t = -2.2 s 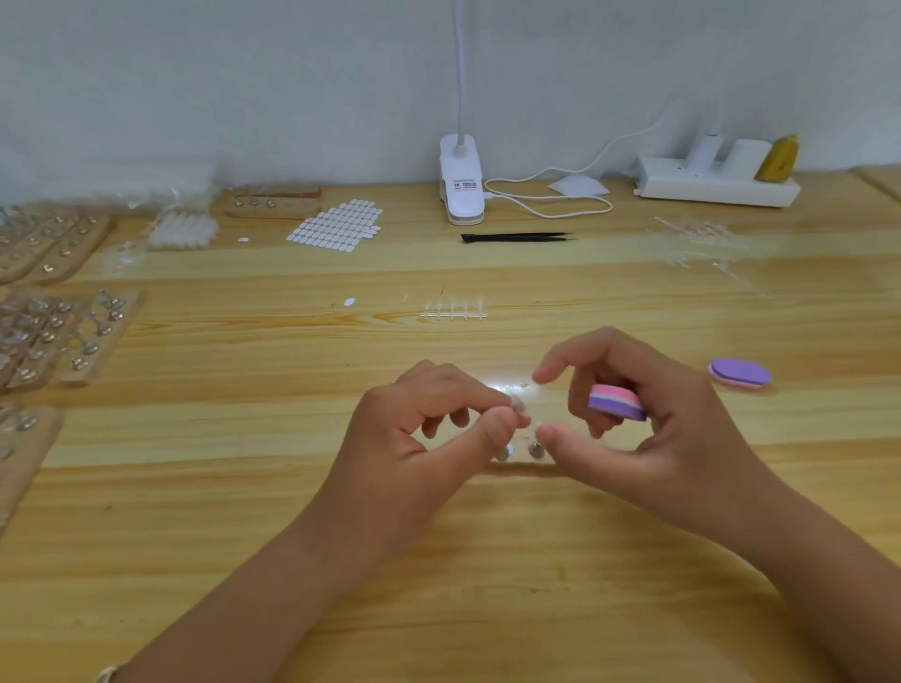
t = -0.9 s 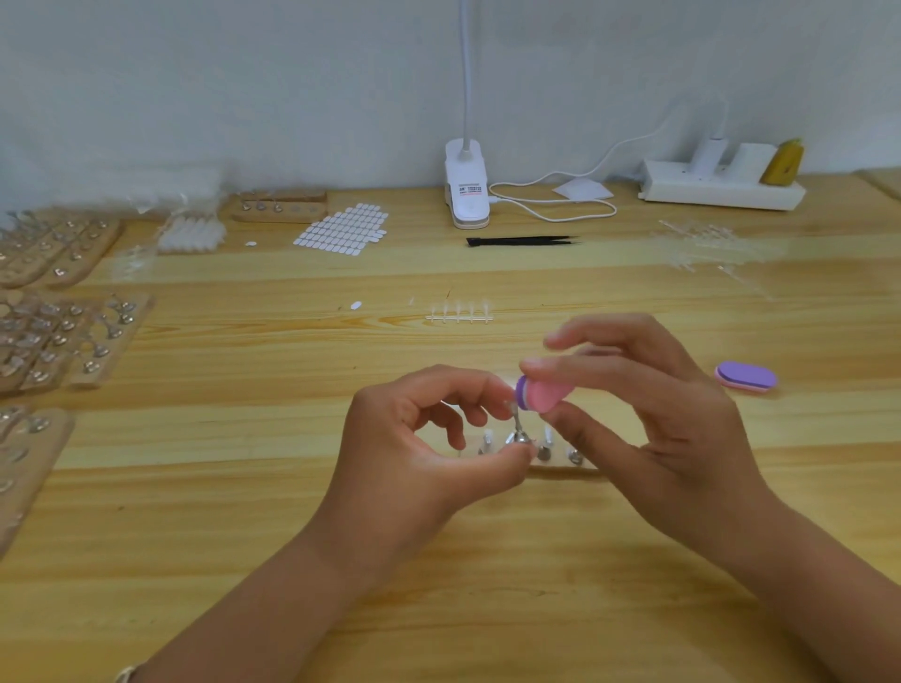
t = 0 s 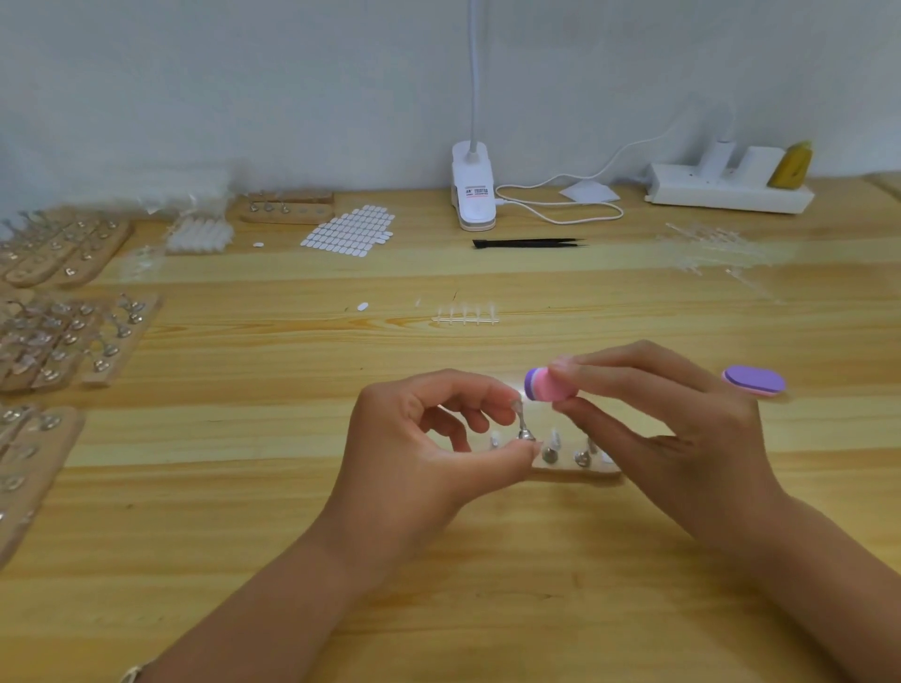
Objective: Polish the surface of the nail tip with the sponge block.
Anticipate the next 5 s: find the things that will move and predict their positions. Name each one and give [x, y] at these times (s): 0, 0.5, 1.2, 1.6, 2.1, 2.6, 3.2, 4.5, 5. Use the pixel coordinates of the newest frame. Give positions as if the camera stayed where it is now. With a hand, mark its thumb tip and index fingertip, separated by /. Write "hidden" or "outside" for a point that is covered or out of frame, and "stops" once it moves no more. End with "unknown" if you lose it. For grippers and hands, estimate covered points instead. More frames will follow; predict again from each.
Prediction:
pink and purple sponge block: [549, 384] [519, 415] [548, 378] [535, 391] [589, 359] [563, 373] [557, 378] [566, 365] [539, 391]
metal stand with nail tip: [524, 424] [524, 439] [525, 424] [521, 425] [525, 392] [517, 384] [518, 391] [513, 383] [510, 391]
left hand: [541, 450]/[530, 404] [540, 450]/[532, 403] [542, 458]/[529, 413] [541, 453]/[528, 412] [540, 418]/[543, 378] [528, 396]/[545, 373] [532, 409]/[546, 377] [510, 396]/[536, 377] [514, 397]/[543, 377]
right hand: [567, 396]/[560, 359] [557, 411]/[534, 379] [565, 390]/[559, 355] [552, 398]/[551, 365] [573, 393]/[614, 350] [575, 373]/[572, 353] [571, 375]/[567, 359] [585, 364]/[576, 339] [560, 383]/[554, 357]

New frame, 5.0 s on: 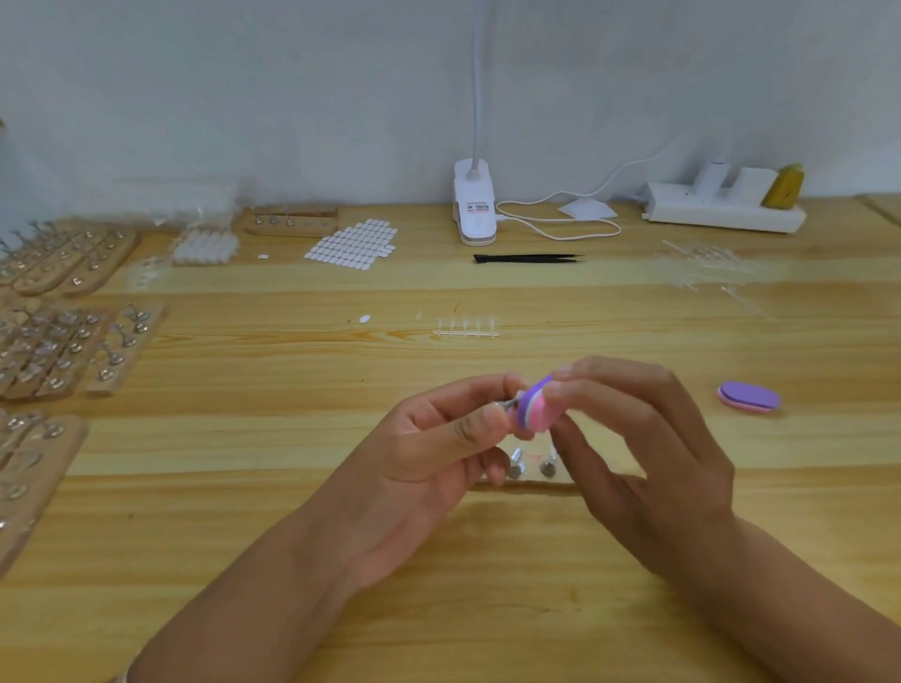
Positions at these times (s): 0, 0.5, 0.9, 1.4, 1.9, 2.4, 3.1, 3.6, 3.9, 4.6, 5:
pink and purple sponge block: [538, 406] [543, 404] [583, 363] [539, 392] [525, 405] [602, 455] [638, 427] [619, 416] [609, 411] [532, 414] [533, 412]
metal stand with nail tip: [510, 406] [512, 402] [504, 410] [513, 437] [516, 445] [523, 441] [530, 431] [530, 443] [523, 442] stops
left hand: [514, 412]/[542, 392] [518, 405]/[547, 386] [518, 438]/[513, 394] [526, 462]/[517, 424] [529, 474]/[528, 429] [523, 472]/[534, 430] [551, 460]/[543, 383] [551, 469]/[536, 410] [542, 467]/[532, 415] [536, 464]/[529, 412] [539, 465]/[537, 413]
right hand: [559, 397]/[552, 372] [562, 396]/[569, 367] [596, 367]/[597, 337] [558, 396]/[547, 370] [550, 398]/[531, 380] [561, 468]/[561, 453] [548, 425]/[535, 433] [586, 410]/[553, 413] [604, 418]/[588, 412] [547, 410]/[540, 382] [551, 416]/[541, 380]

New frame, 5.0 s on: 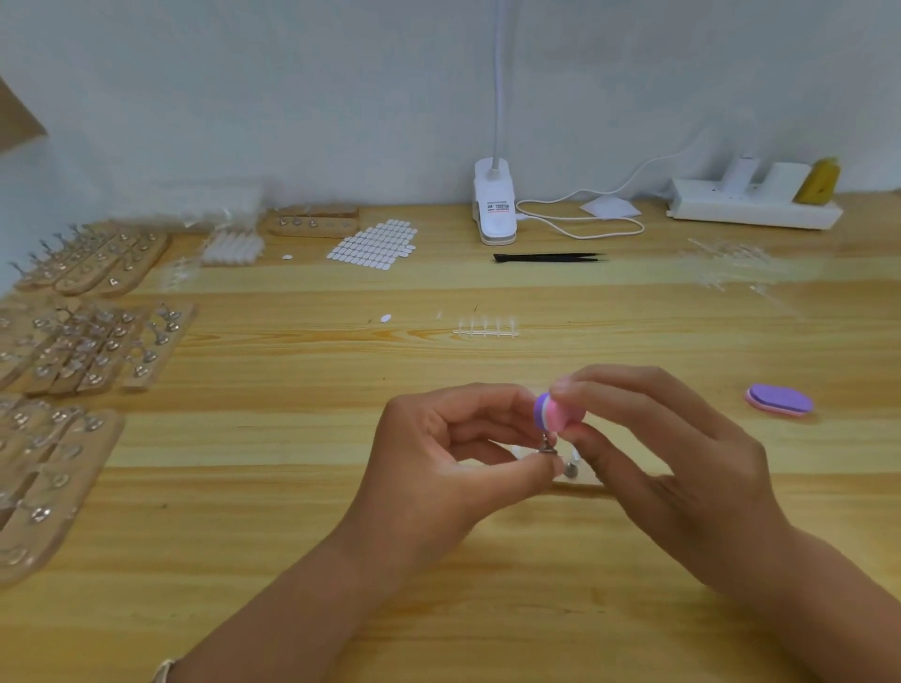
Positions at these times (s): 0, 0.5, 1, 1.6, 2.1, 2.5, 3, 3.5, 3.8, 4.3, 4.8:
pink and purple sponge block: [556, 413] [566, 401] [576, 389] [570, 393] [570, 411] [582, 386] [568, 415] [576, 418] [564, 426] [597, 382] [567, 417]
metal stand with nail tip: [546, 442] [543, 437] [551, 439] [534, 414] [538, 416] [538, 414] [539, 416] [542, 408] [535, 410] [537, 411] [531, 416]
left hand: [562, 466]/[560, 413] [555, 462]/[551, 413] [574, 483]/[562, 423] [552, 461]/[559, 411] [560, 455]/[565, 410] [557, 452]/[566, 416] [554, 443]/[571, 414] [550, 431]/[568, 411] [549, 428]/[569, 412] [542, 431]/[559, 417] [543, 438]/[562, 414]
right hand: [574, 417]/[564, 381] [582, 407]/[575, 374] [587, 397]/[575, 372] [588, 401]/[578, 371] [590, 412]/[588, 369] [604, 391]/[598, 357] [588, 408]/[584, 375] [597, 406]/[595, 371] [587, 416]/[581, 381] [614, 385]/[611, 354] [589, 409]/[577, 379]

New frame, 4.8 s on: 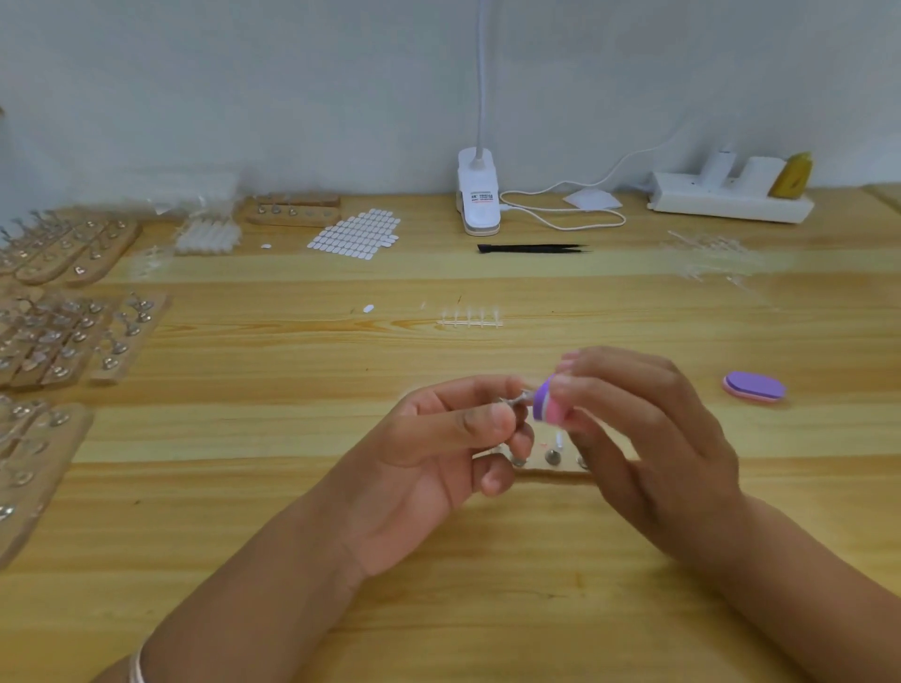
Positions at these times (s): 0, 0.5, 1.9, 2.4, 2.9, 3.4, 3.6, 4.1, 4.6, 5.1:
pink and purple sponge block: [550, 403] [551, 424] [599, 344] [616, 389] [616, 389] [616, 389] [616, 389] [616, 389] [616, 389] hidden
metal stand with nail tip: [515, 401] [519, 408] [523, 411] [529, 391] [618, 450] [613, 453] [614, 451] [618, 454] [613, 458] [710, 389]
wooden base with nail stands: [549, 463] [549, 463] [549, 463] [549, 463] [549, 463] [554, 458] [555, 457] [555, 458] [554, 460] [663, 370]
left hand: [527, 423]/[546, 399] [530, 430]/[552, 401] [535, 440]/[532, 387] [516, 407]/[539, 369] [542, 475]/[534, 400] [522, 467]/[524, 444] [519, 466]/[523, 445] [516, 466]/[523, 445] [515, 466]/[525, 445] [599, 386]/[614, 359]
right hand: [572, 395]/[560, 365] [580, 409]/[574, 372] [606, 350]/[595, 330] [541, 410]/[540, 359] [620, 456]/[614, 432] [618, 466]/[612, 448] [618, 466]/[619, 450] [618, 474]/[606, 447] [613, 464]/[601, 451] [691, 431]/[714, 408]

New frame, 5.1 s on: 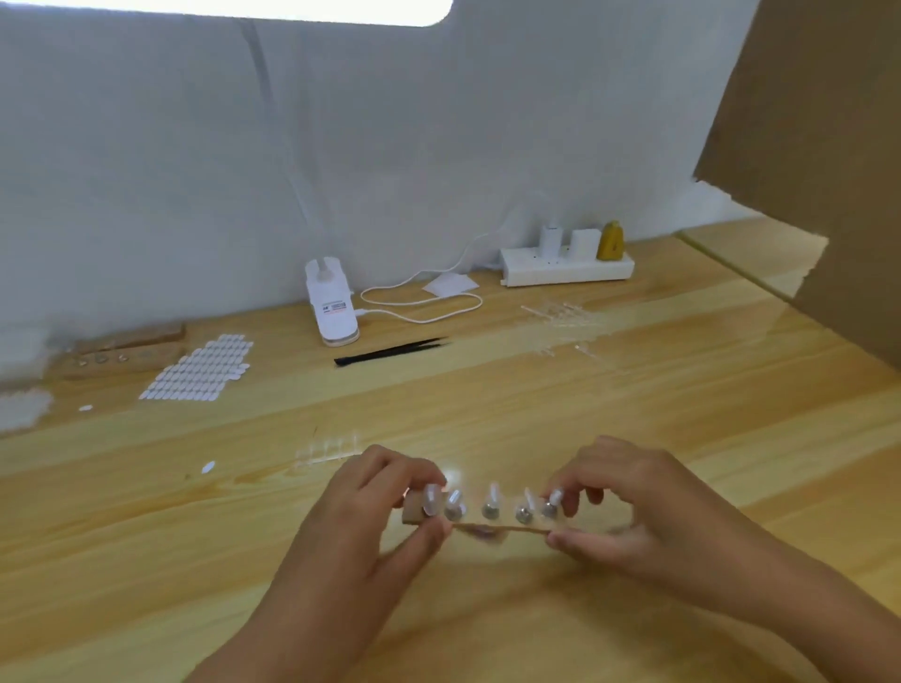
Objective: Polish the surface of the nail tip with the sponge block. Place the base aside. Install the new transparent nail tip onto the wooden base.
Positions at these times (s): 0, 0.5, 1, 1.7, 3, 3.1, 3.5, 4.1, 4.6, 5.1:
pink and purple sponge block: hidden hidden hidden hidden [303, 550] [307, 548] [462, 477] [491, 470] stops
wooden base with nail stands: [487, 515] [757, 289] [776, 267] [792, 246] hidden hidden hidden hidden hidden hidden
wooden base with nail stands: outside outside outside outside outside outside [117, 581] [364, 505] stops
transparent nail tip: [358, 436] [358, 436] [358, 436] [358, 436] [358, 436] [358, 436] [358, 436] [359, 433] [355, 441] [382, 426]
left hand: [449, 523]/[454, 494] [735, 366]/[721, 344] [751, 348]/[741, 326] [620, 305]/[645, 299] outside outside [63, 629]/[44, 639] [317, 535]/[312, 477] [324, 529]/[334, 468] [327, 529]/[332, 463]
right hand: [545, 551]/[554, 529] [738, 314]/[768, 342] [752, 287]/[776, 299] [751, 299]/[739, 302] [320, 542]/[273, 551] [320, 543]/[278, 549] [464, 487]/[457, 477] [353, 442]/[356, 427] [362, 451]/[355, 445] [382, 417]/[381, 423]

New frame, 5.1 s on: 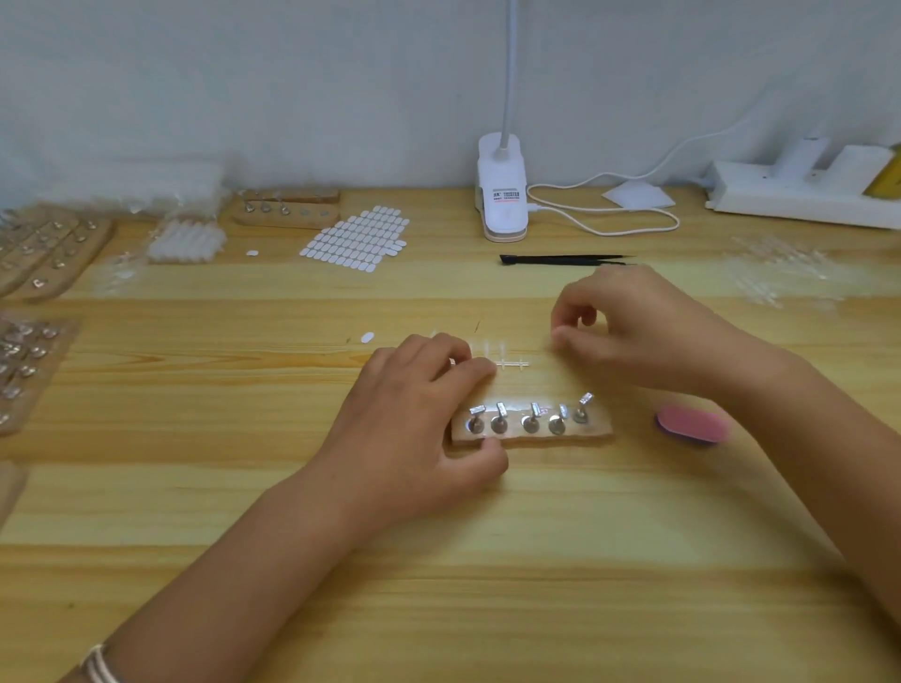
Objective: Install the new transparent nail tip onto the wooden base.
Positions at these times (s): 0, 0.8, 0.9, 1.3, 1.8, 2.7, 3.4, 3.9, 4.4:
transparent nail tip: [553, 342] [474, 403] [471, 407] [470, 406] [470, 407] hidden [473, 405] stops
transparent nail tip: [503, 349] [503, 349] [503, 349] [503, 349] [503, 349] hidden [498, 353] [497, 361] [546, 337]
left hand: [498, 438]/[499, 369] [474, 425]/[482, 408] [475, 425]/[484, 409] [475, 423]/[478, 409] [472, 422]/[478, 411] [476, 424]/[484, 414] [495, 438]/[497, 375] [499, 435]/[503, 371] [499, 433]/[498, 381]
right hand: [558, 332]/[556, 339] [473, 396]/[473, 394] [473, 394]/[471, 394] [473, 386]/[469, 393] [476, 391]/[469, 404] [457, 408]/[457, 405] [499, 362]/[494, 347] [494, 367]/[498, 367] [541, 338]/[552, 342]

